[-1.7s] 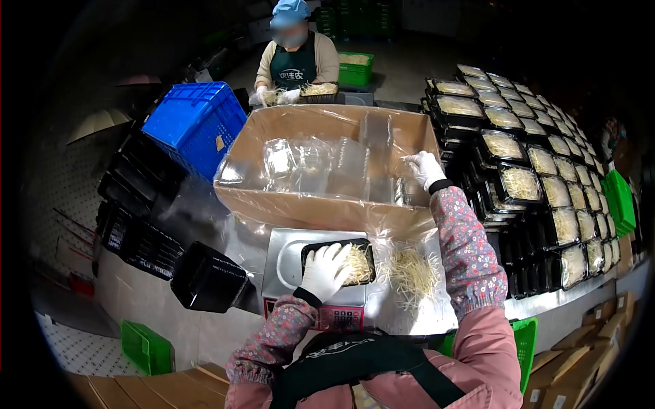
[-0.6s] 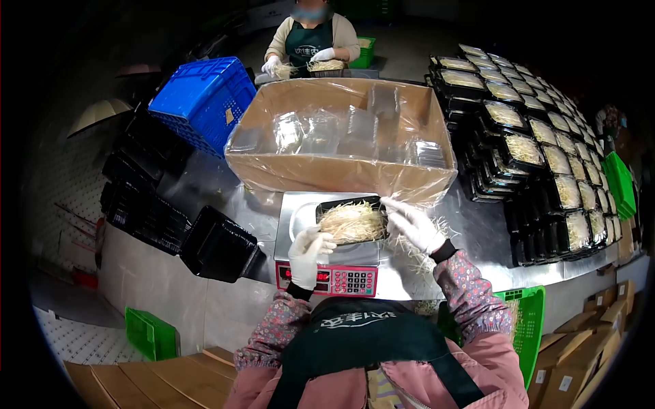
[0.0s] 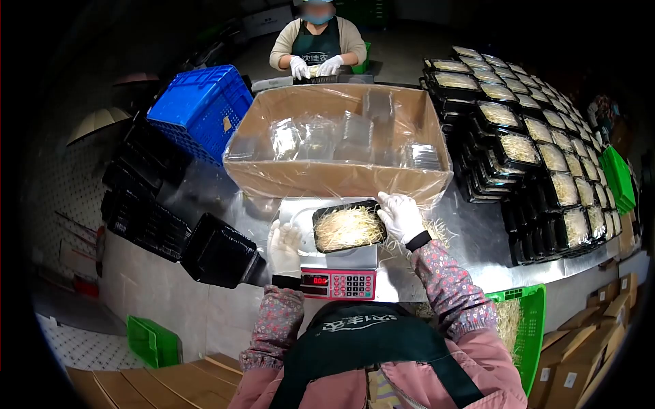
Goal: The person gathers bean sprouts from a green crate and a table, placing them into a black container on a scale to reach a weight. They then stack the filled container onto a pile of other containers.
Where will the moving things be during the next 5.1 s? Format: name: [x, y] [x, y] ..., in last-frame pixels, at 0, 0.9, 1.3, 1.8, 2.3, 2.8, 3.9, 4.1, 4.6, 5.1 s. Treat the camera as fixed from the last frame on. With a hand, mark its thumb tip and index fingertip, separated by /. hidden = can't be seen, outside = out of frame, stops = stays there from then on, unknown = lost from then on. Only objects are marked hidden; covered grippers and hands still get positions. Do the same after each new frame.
black plastic tray: [349, 227] [349, 227] [349, 227] [349, 227] [349, 227] [349, 228] [340, 228] [343, 225] [452, 220] [492, 218]
clear plastic lid: [285, 238] [261, 255] [263, 253] [274, 255] [347, 225] [349, 227] [340, 227] [343, 224] [454, 218] [493, 216]
left hand: [275, 231]/[277, 222] [248, 247]/[250, 238] [252, 246]/[253, 236] [269, 246]/[265, 234] [316, 216]/[314, 207] [319, 215]/[321, 213] [343, 245]/[357, 251] [342, 244]/[357, 248] [304, 233]/[295, 218] [414, 275]/[424, 254]
right hand: [379, 214]/[380, 198] [375, 194]/[377, 195] [368, 227]/[369, 223] [376, 227]/[374, 209] [374, 203]/[377, 195] [369, 206]/[370, 207] [324, 207]/[330, 189] [316, 215]/[325, 196] [465, 225]/[464, 224] [497, 232]/[498, 234]

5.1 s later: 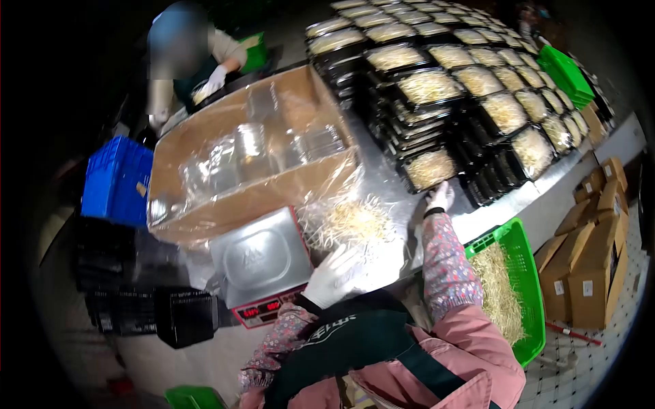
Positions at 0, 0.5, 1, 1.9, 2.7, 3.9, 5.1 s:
black plastic tray: [185, 316] [181, 314] [175, 316] [360, 234] stops
left hand: [348, 279]/[350, 254] [181, 323]/[175, 319] [154, 298]/[151, 299] [447, 309]/[475, 289] [460, 317]/[495, 310] [484, 321]/[491, 327] [481, 322]/[488, 314]
right hand: [441, 182]/[444, 183] [389, 201]/[394, 191] [344, 226]/[345, 215] [465, 339]/[493, 333] [465, 335]/[490, 311] [504, 347]/[510, 341] [466, 367]/[498, 351]

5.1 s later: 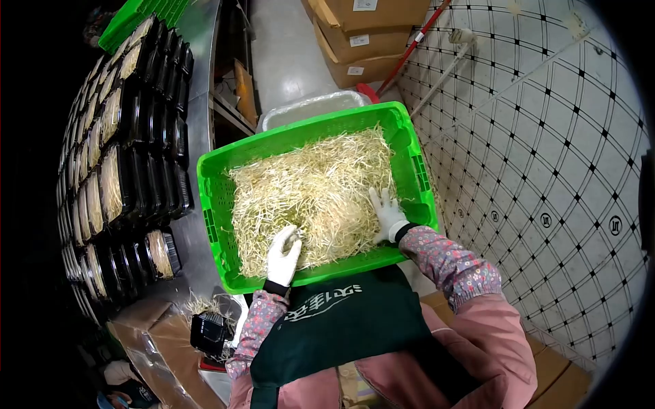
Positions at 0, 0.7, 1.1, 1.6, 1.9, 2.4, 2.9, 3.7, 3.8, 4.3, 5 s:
black plastic tray: [211, 333] [211, 333] [211, 333] [211, 333] [211, 333] [215, 325] [198, 340] [217, 391] [218, 393] [215, 406] [215, 406]
large handful of bean sprouts: [339, 218] [336, 213] [336, 213] [317, 224] [336, 193] [325, 183] [183, 353] [217, 401] [216, 401] [211, 403] outside
left hand: [297, 243]/[292, 228] [306, 249]/[301, 234] [317, 242]/[312, 233] [315, 242]/[311, 233] [197, 311]/[185, 305] [210, 341]/[207, 344] [196, 364]/[194, 368] [222, 402]/[209, 405] [222, 402]/[211, 404] [216, 402]/[203, 401] outside
right hand: [379, 239]/[373, 189] [362, 202]/[360, 166] [345, 188]/[363, 166] [328, 241]/[323, 195] [338, 214]/[339, 180] [339, 192]/[332, 188] [197, 354]/[174, 341] [231, 397]/[214, 396] [229, 398]/[210, 398] [216, 391]/[193, 396] outside/[196, 405]

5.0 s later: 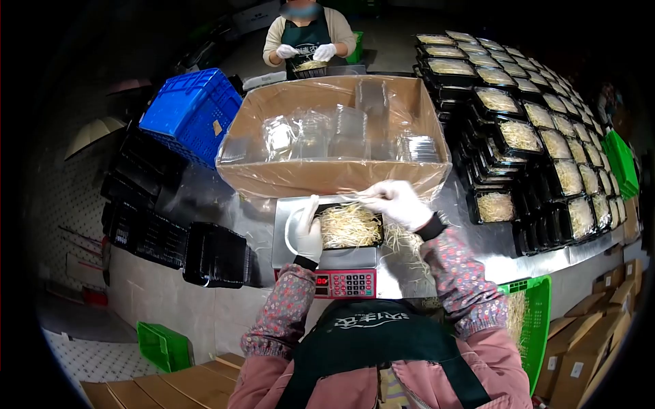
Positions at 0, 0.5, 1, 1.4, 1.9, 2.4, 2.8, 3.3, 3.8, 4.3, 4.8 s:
small bunch of bean sprouts: [409, 240] [409, 240] [409, 240] [409, 240] [427, 221] [430, 223] [425, 223] [429, 239] [426, 247] [428, 236] [423, 240]
left hand: [317, 221]/[313, 198] [341, 229]/[340, 210] [351, 240]/[347, 209] [354, 240]/[355, 208] [399, 262]/[395, 225] [415, 261]/[413, 217] [413, 229]/[414, 217] [412, 256]/[417, 248] [414, 264]/[420, 231] [409, 264]/[414, 256] [397, 303]/[400, 291]
right hand: [364, 206]/[365, 201] [344, 235]/[348, 214] [364, 219]/[364, 200] [393, 232]/[401, 208] [443, 224]/[446, 212] [439, 251]/[449, 205] [438, 224]/[437, 219] [451, 235]/[451, 228] [434, 271]/[438, 230] [435, 247]/[440, 231] [429, 245]/[432, 236]

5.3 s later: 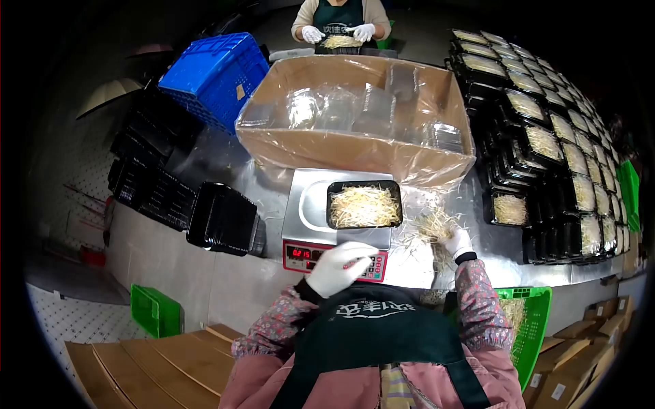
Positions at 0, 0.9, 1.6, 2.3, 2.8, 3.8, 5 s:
small bunch of bean sprouts: [437, 226] [372, 204] [362, 210] [371, 206] hidden hidden hidden
left hand: [365, 261]/[372, 251] [344, 206]/[345, 184] [351, 208]/[351, 190] [335, 200]/[339, 184] [347, 209]/[349, 190] [337, 215]/[328, 182] [373, 220]/[370, 194]
right hand: [439, 238]/[445, 229] [392, 208]/[383, 178] [362, 223]/[354, 196] [431, 203]/[437, 197] [371, 223]/[369, 180] [449, 204]/[455, 201] [360, 213]/[375, 181]

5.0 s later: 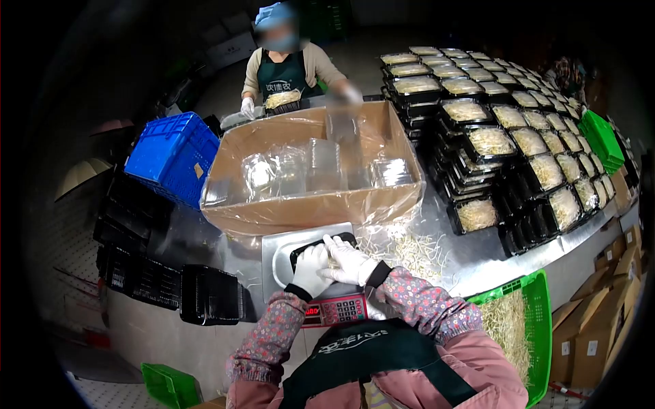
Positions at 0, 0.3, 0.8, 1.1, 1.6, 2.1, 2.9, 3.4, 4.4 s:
clear plastic lid: hidden hidden [382, 163] [365, 165] [300, 236] [324, 264] [328, 265] [327, 266] [318, 256]
left hand: [338, 271]/[330, 248] [348, 276]/[331, 243] [344, 271]/[328, 241] [333, 271]/[317, 239] [249, 241]/[245, 221] [292, 262]/[290, 253] [298, 257]/[297, 250] [304, 292]/[301, 291] [320, 278]/[331, 278]
right hand: [323, 269]/[331, 235] [358, 169]/[370, 139] [377, 149]/[383, 148] [377, 153]/[374, 148] [336, 254]/[317, 223] [347, 240]/[351, 233] [346, 237]/[350, 240] [358, 271]/[365, 267] [276, 251]/[289, 248]

